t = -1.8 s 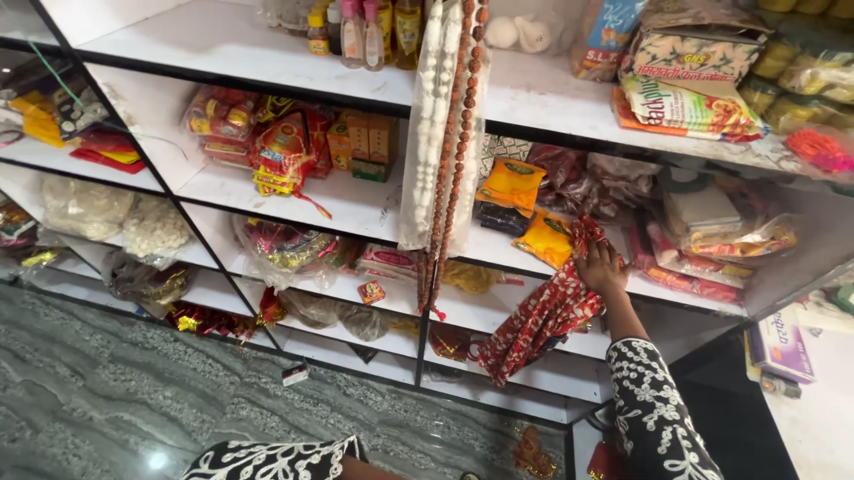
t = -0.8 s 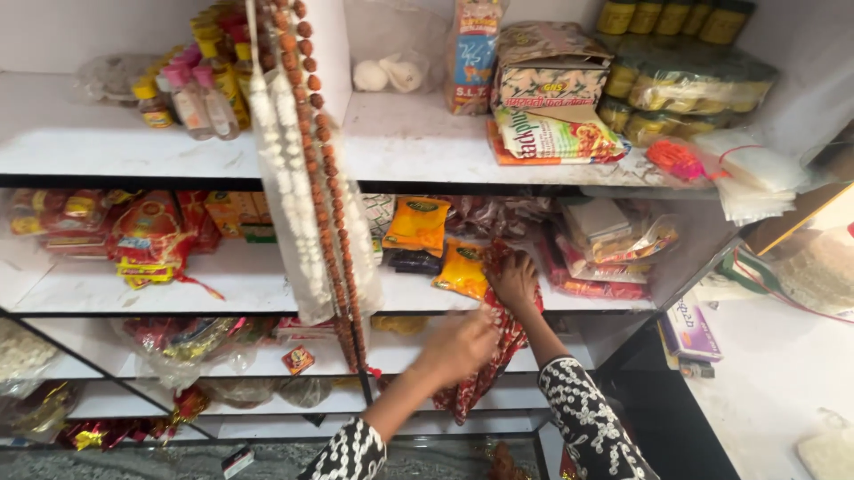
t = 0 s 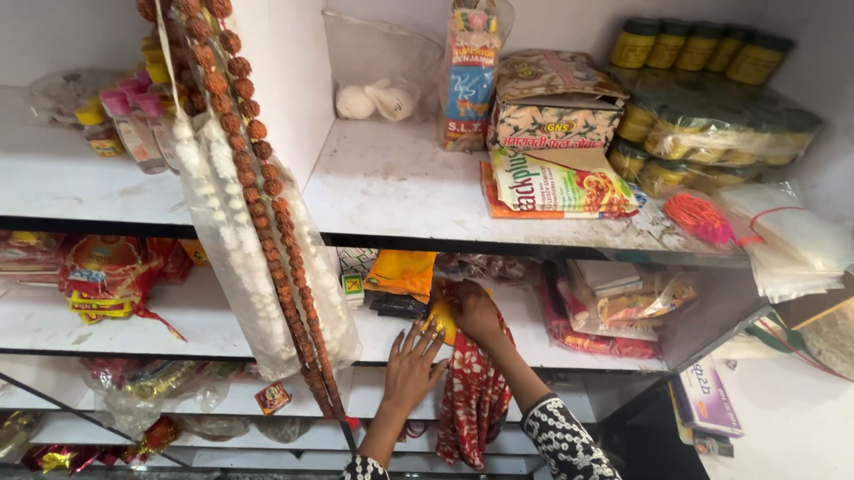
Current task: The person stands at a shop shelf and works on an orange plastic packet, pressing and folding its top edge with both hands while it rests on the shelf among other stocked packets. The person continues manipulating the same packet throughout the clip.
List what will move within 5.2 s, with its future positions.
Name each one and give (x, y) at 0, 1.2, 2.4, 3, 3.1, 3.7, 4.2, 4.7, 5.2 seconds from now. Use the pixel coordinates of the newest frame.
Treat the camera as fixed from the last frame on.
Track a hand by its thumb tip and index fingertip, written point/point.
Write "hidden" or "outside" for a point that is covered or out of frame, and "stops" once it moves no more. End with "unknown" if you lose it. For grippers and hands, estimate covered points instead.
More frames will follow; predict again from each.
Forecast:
red floral cloth: (474, 387) (451, 397) (469, 392) (455, 406) (458, 393) (452, 394) (453, 395) stops
left hand: (446, 358)/(441, 328) (443, 357)/(435, 330) (437, 316)/(442, 310) (432, 325)/(433, 319) stops
right hand: (451, 301)/(450, 288) (455, 319)/(450, 312) (493, 310)/(490, 299) (450, 325)/(443, 314) (453, 315)/(444, 309) (433, 316)/(425, 308) (428, 316)/(419, 311) (435, 323)/(430, 315) (448, 333)/(442, 324)

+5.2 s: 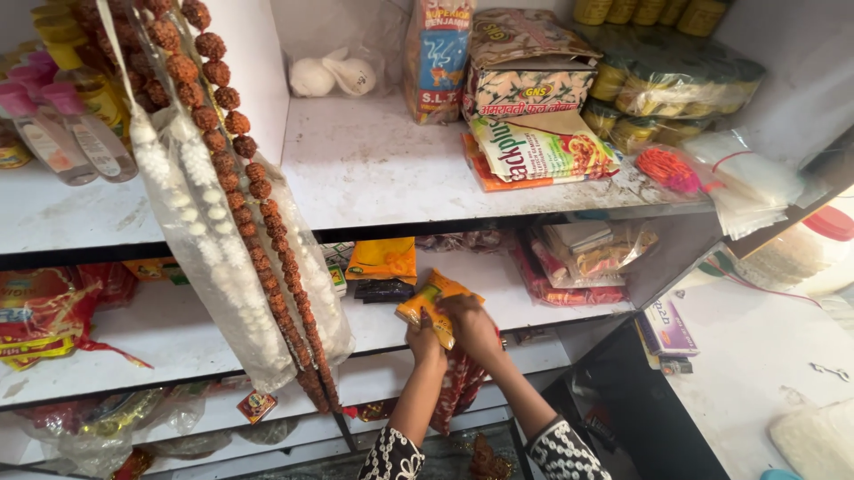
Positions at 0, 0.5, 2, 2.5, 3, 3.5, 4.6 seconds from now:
right hand: (448, 313)/(441, 304) (463, 318)/(454, 306) (453, 297)/(443, 288) (435, 301)/(423, 292) (431, 306)/(423, 297) (452, 318)/(445, 310) (453, 326)/(442, 314)

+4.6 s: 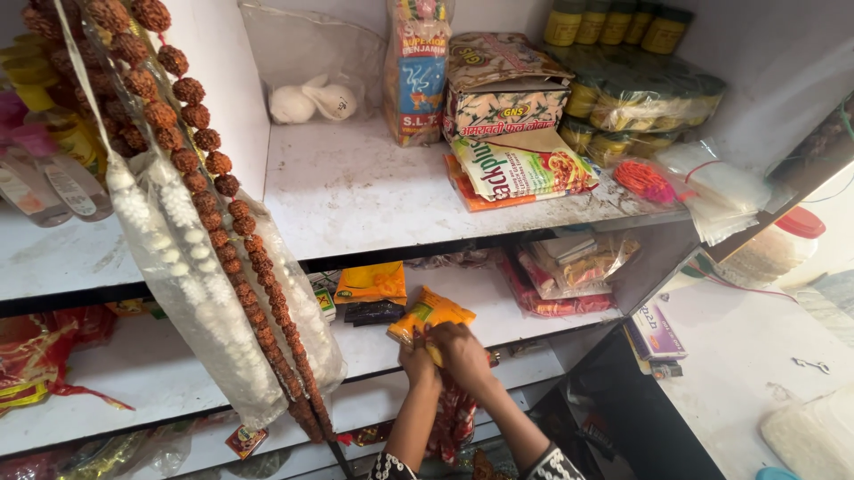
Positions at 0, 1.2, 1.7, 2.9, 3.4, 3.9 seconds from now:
red floral cloth: (454, 411) (459, 389) (460, 392) (473, 388) (475, 399) (465, 381)
right hand: (445, 344)/(433, 332) (413, 311)/(409, 310) (423, 322)/(420, 310) (449, 313)/(442, 310) (452, 336)/(445, 330) (458, 303)/(455, 294)

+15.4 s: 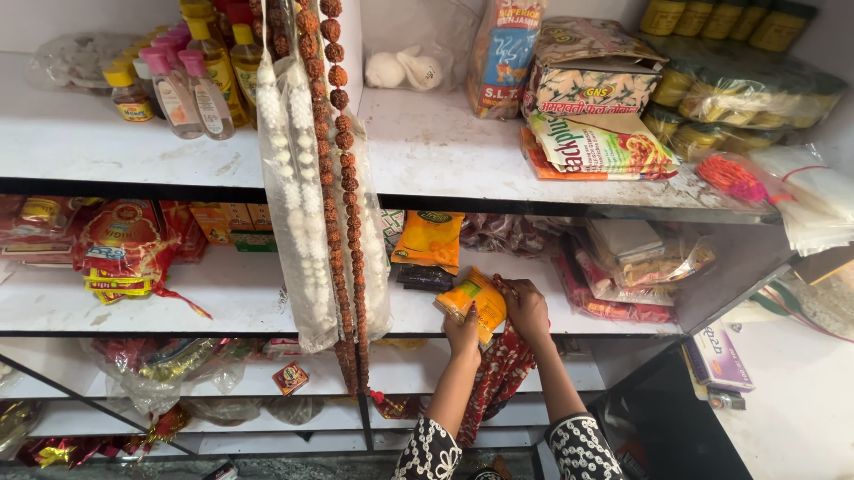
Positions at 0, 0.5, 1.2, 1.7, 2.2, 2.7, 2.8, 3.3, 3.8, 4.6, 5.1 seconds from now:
left hand: (474, 306)/(465, 298) (475, 305)/(465, 296) (476, 304)/(466, 295) (475, 305)/(466, 295) (475, 305)/(464, 295) (474, 303)/(464, 294) (475, 303)/(464, 294) (475, 304)/(463, 294) (475, 304)/(464, 293) (457, 299)/(464, 296) (455, 299)/(463, 296)
right hand: (507, 289)/(505, 280) (507, 288)/(506, 280) (506, 290)/(505, 280) (506, 291)/(504, 282) (506, 292)/(504, 281) (504, 289)/(504, 280) (504, 289)/(504, 280) (504, 289)/(504, 279) (488, 293)/(483, 287) (467, 292)/(460, 282) (488, 297)/(483, 289)

